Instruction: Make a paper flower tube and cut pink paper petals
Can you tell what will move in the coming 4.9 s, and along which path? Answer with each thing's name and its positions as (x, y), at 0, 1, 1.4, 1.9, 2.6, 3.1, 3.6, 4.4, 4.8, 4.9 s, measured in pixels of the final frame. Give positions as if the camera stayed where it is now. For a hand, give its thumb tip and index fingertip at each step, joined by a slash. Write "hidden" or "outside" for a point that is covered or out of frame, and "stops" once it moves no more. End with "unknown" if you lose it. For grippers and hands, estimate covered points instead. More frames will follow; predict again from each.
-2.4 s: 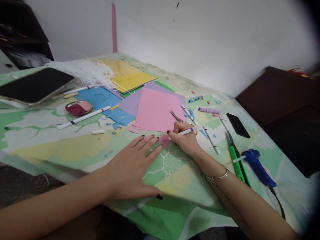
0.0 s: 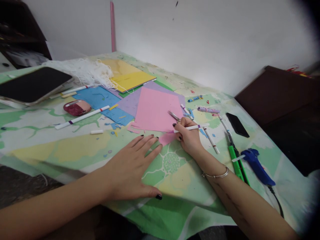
right hand: (175, 123)/(184, 129) (172, 130)/(182, 135) stops

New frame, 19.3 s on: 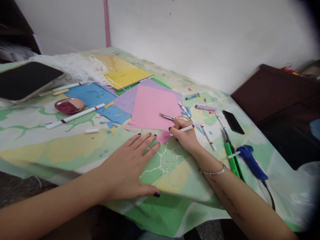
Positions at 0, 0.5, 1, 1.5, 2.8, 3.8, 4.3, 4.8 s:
right hand: (171, 130)/(180, 134) (171, 131)/(181, 134) (172, 130)/(181, 133) (172, 130)/(181, 133) (171, 128)/(175, 127) (172, 127)/(180, 131) stops

